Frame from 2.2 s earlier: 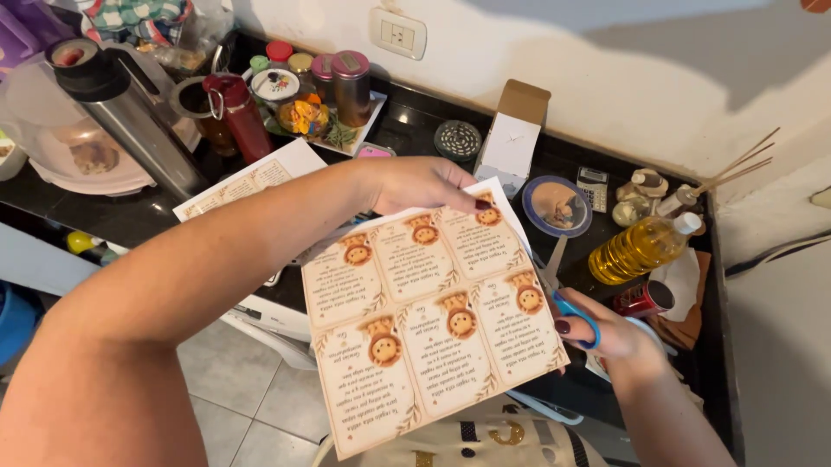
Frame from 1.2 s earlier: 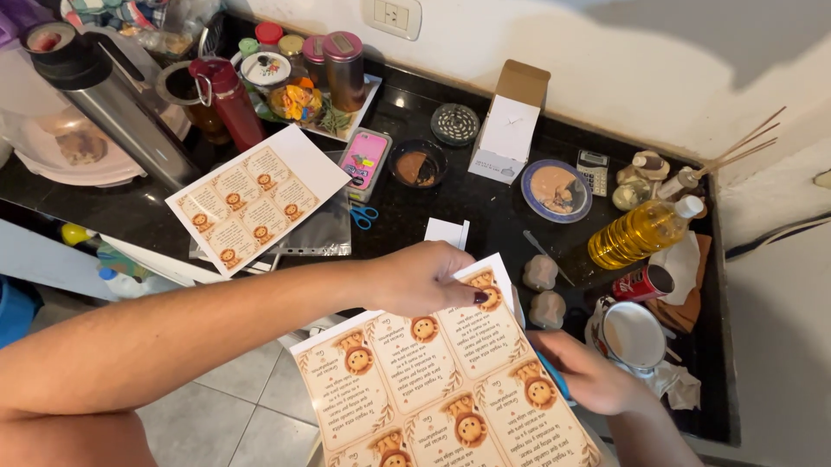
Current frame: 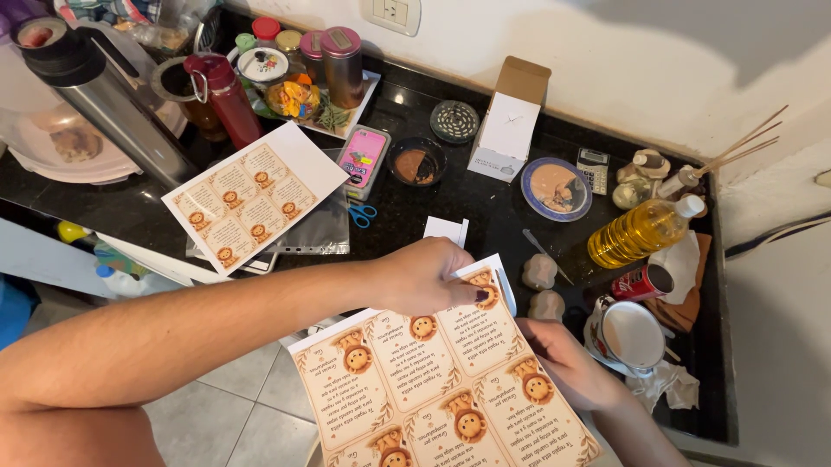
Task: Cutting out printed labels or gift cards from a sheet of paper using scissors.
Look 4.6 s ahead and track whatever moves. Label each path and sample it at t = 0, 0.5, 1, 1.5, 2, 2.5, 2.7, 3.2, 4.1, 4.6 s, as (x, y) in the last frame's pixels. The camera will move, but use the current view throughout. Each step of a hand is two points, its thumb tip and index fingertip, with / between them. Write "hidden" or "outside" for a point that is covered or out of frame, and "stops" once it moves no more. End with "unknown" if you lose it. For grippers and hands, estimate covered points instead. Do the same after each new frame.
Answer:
large sheet of six lion cards: (438, 392) (439, 390) (439, 389) (441, 392) (441, 394) (442, 394) (443, 394) (442, 394) (442, 385) (428, 338)
large blue-handled scissors: (508, 297) (506, 295) (506, 295) (506, 294) (502, 286) (502, 286) (503, 286) (502, 285) (503, 285) (482, 226)
left hand: (478, 299)/(482, 300) (478, 297)/(480, 300) (481, 299)/(481, 302) (480, 299)/(483, 302) (479, 280)/(478, 298) (479, 279)/(475, 295) (479, 279)/(476, 296) (482, 278)/(477, 297) (479, 270)/(473, 291) (460, 230)/(457, 249)
right hand: (512, 355)/(493, 342) (513, 354)/(493, 341) (512, 355)/(495, 344) (512, 355)/(495, 346) (510, 353)/(492, 339) (511, 351)/(491, 335) (511, 350)/(491, 335) (511, 349)/(492, 337) (510, 337)/(492, 327) (494, 292)/(476, 282)

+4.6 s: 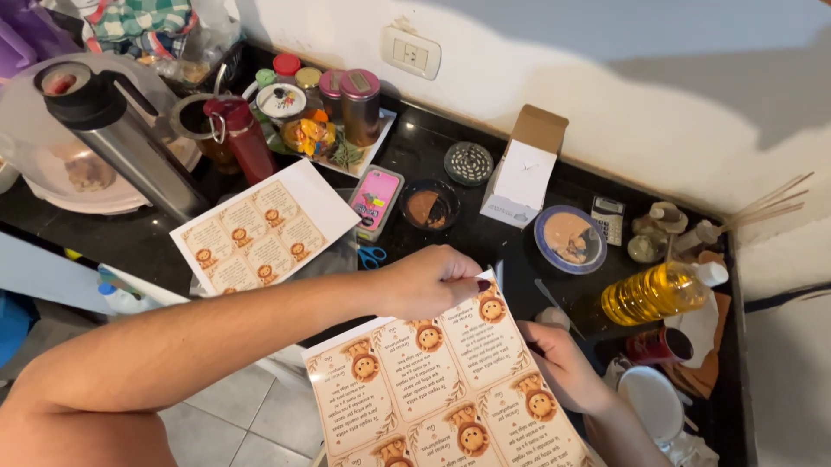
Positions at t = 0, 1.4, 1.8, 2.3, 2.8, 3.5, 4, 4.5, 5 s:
large sheet of six lion cards: (443, 402) (401, 248) (396, 287) (361, 289) (382, 274) (383, 275) (382, 297) (371, 295) (394, 286)
large blue-handled scissors: (500, 280) (570, 323) (597, 342) (544, 439) (550, 436) (546, 432) (533, 424) (532, 426) (549, 423)
left hand: (479, 289)/(475, 307) (482, 331)/(491, 309) (499, 385)/(506, 344) (507, 374)/(526, 372) (512, 367)/(534, 402) (511, 373)/(536, 398) (503, 389)/(533, 390) (493, 385)/(514, 363) (513, 379)/(533, 361)
right hand: (511, 351)/(492, 338) (538, 334)/(532, 320) (541, 357)/(539, 345) outside/(528, 458) outside/(532, 446) outside/(525, 446) outside/(508, 425) outside/(512, 444) outside/(525, 436)

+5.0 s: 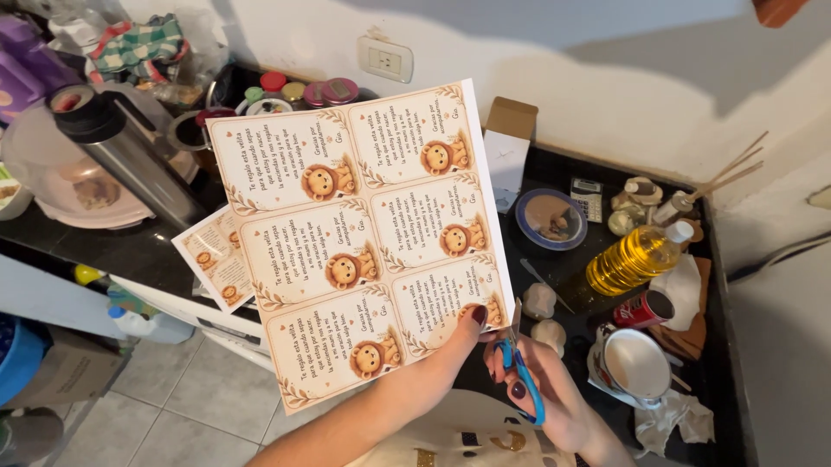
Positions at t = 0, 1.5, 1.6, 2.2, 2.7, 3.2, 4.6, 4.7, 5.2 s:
large sheet of six lion cards: (370, 243) (374, 237) (374, 236) (376, 232) (385, 232) (423, 235) (442, 232) (446, 232) (447, 238)
large blue-handled scissors: (514, 352) (522, 345) (521, 344) (523, 332) (534, 328) (561, 331) (572, 321) (573, 321) (584, 327)
left hand: (479, 315)/(501, 304) (487, 309)/(507, 295) (487, 309)/(506, 294) (489, 300)/(505, 288) (505, 296)/(521, 281) (541, 301)/(556, 287) (550, 303)/(571, 312) (552, 308)/(567, 312) (533, 320)/(543, 329)
right hand: (510, 388)/(496, 369) (513, 379)/(512, 375) (510, 377)/(512, 373) (514, 363)/(519, 368) (526, 359)/(535, 363) (561, 366)/(559, 356) (563, 349)/(567, 356) (564, 348)/(569, 356) (573, 349)/(565, 344)

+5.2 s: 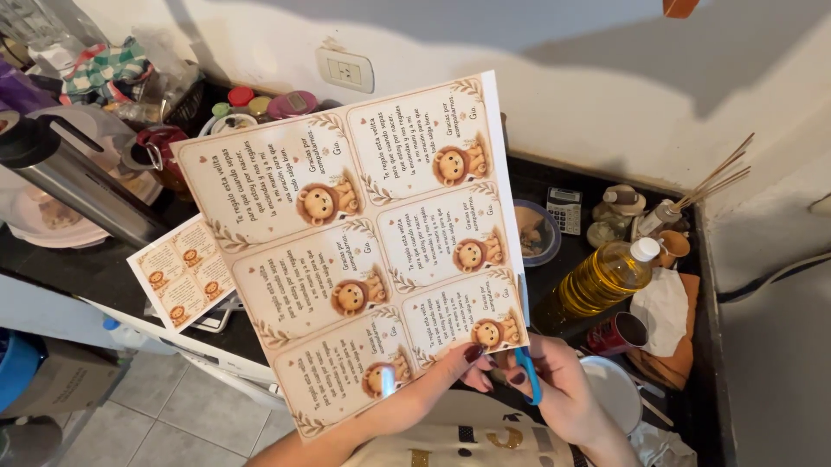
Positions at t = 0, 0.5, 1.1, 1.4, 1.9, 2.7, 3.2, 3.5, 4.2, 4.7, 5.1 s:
large sheet of six lion cards: (378, 257) (398, 257) (393, 258) (395, 259) (405, 266) (412, 274) (411, 269) (379, 239) (409, 238) (411, 261) (409, 270)
large blue-handled scissors: (525, 348) (536, 343) (535, 346) (536, 348) (543, 351) (548, 372) (545, 365) (563, 389) (528, 336) (521, 325) (524, 348)
left hand: (461, 343)/(478, 351) (476, 347)/(498, 368) (478, 349)/(495, 372) (480, 353)/(496, 373) (488, 365)/(503, 376) (490, 369)/(501, 384) (487, 364)/(498, 382) (455, 325)/(466, 346) (454, 340)/(465, 360) (466, 353)/(478, 372) (469, 356)/(484, 362)
right hand: (510, 372)/(506, 365) (523, 358)/(506, 340) (518, 359)/(509, 360) (520, 360)/(510, 364) (526, 361)/(508, 344) (530, 364)/(509, 344) (531, 364)/(514, 346) (567, 417)/(563, 416) (543, 350)/(536, 389) (502, 333)/(483, 309) (498, 334)/(485, 312)

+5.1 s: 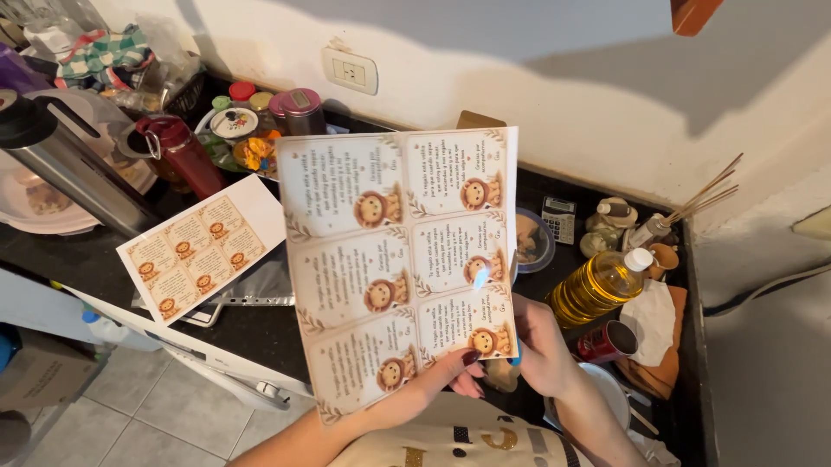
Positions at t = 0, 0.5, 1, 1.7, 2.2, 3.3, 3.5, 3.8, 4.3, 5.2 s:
large sheet of six lion cards: (405, 266) (406, 269) (407, 271) (404, 271) (411, 277) (415, 279) (416, 282) (415, 282) (420, 288) (426, 291)
large blue-handled scissors: (517, 348) (519, 272) (519, 270) (518, 267) (525, 267) (528, 260) (529, 261) (528, 261) (534, 256) (541, 249)
left hand: (462, 352)/(477, 360) (468, 354)/(479, 360) (468, 358)/(479, 364) (467, 360)/(478, 367) (470, 365)/(481, 371) (471, 369)/(479, 391) (473, 373)/(484, 385) (472, 372)/(483, 379) (473, 378)/(483, 393) (477, 385)/(488, 388)

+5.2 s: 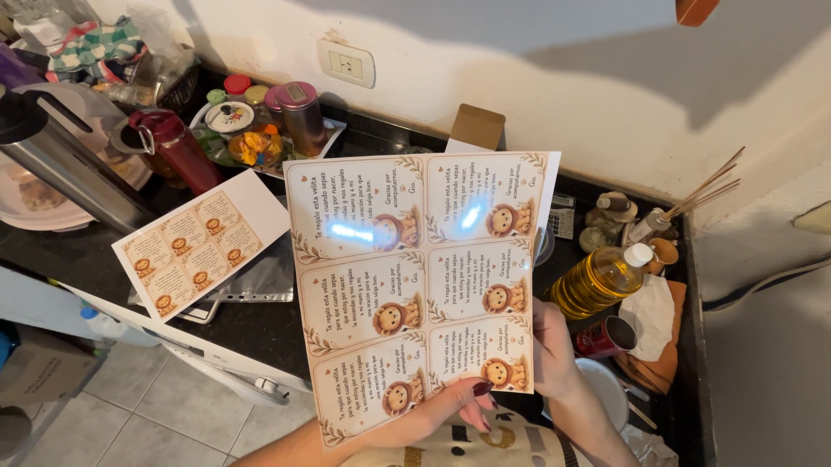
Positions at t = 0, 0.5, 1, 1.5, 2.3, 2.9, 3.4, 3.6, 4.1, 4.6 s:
large sheet of six lion cards: (423, 289) (409, 308) (395, 339) (393, 344) (396, 356) (397, 355) (399, 362) stops
large blue-handled scissors: (539, 246) (532, 273) (525, 265) (523, 265) (529, 267) (528, 259) (531, 257) (529, 254) (530, 255) (536, 257)
left hand: (475, 384)/(486, 387) (359, 227)/(403, 239) (475, 213)/(459, 235) (488, 216)/(454, 245) (490, 236)/(452, 262) (493, 235)/(454, 261) (488, 244)/(455, 270) (487, 245)/(454, 271) (484, 248)/(461, 272) (488, 258)/(464, 280)

